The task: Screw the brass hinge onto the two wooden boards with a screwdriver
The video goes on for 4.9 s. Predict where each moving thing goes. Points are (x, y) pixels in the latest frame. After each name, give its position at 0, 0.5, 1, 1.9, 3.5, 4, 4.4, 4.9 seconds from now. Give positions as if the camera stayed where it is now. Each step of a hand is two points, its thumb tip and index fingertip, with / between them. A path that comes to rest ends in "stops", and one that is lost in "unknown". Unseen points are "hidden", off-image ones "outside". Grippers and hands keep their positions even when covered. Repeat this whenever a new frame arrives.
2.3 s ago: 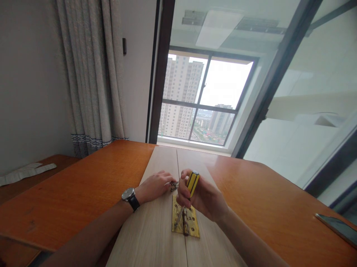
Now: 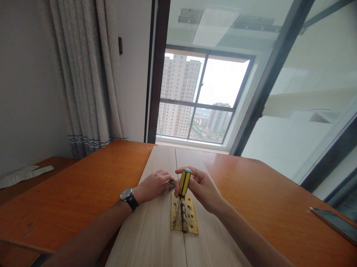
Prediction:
right hand: (188, 181)/(175, 176) (188, 173)/(175, 180) (197, 173)/(182, 184) (194, 174)/(179, 183) (195, 179)/(179, 186) (191, 177)/(170, 181) (189, 176)/(171, 178) (187, 171)/(177, 161)

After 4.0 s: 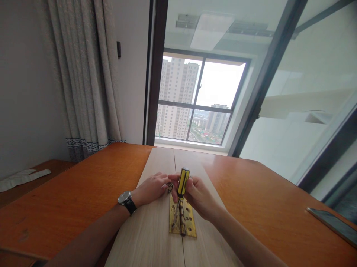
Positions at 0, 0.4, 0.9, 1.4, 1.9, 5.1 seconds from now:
right hand: (188, 178)/(168, 183) (187, 178)/(169, 180) (185, 173)/(175, 163) (188, 170)/(175, 166) (189, 173)/(174, 169) (187, 171)/(180, 177)

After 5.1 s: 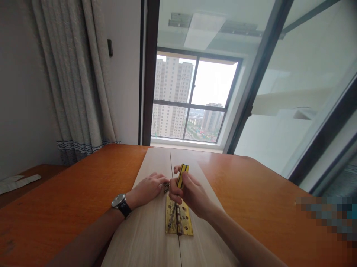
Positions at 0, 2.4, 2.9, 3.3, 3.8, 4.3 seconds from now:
yellow and black screwdriver: (181, 182) (174, 184) (172, 187) (172, 187) (170, 184) (176, 181)
right hand: (182, 171)/(174, 177) (176, 181)/(170, 194) (175, 182)/(163, 193) (174, 186)/(165, 182) (172, 187)/(163, 182) (173, 184)/(168, 178)

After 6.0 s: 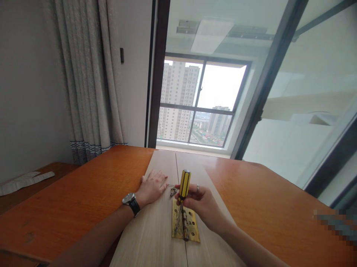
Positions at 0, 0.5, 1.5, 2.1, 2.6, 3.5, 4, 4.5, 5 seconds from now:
right hand: (179, 204)/(174, 189) (187, 191)/(177, 186) (187, 196)/(176, 201) (185, 204)/(178, 200) (184, 201)/(177, 203) (183, 206)/(178, 202) (187, 201)/(176, 209) (186, 208)/(174, 207) (185, 202)/(169, 206)

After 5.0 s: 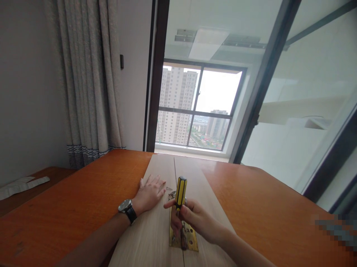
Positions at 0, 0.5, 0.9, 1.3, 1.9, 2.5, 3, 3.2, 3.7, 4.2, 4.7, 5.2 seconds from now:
right hand: (182, 209)/(166, 214) (184, 210)/(173, 205) (182, 204)/(175, 212) (182, 208)/(171, 203) (184, 205)/(174, 212) (185, 212)/(173, 212) (182, 209)/(174, 213) (181, 206)/(172, 214) (181, 210)/(170, 211) (183, 209)/(173, 208) (182, 210)/(169, 205) (183, 215)/(177, 203)

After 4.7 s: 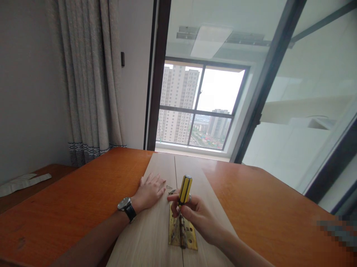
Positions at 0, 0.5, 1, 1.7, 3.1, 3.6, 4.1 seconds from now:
right hand: (181, 209)/(168, 203) (183, 213)/(176, 201) (184, 220)/(176, 215) (183, 206)/(171, 205) (183, 201)/(171, 203) (182, 210)/(172, 209) (182, 209)/(174, 210)

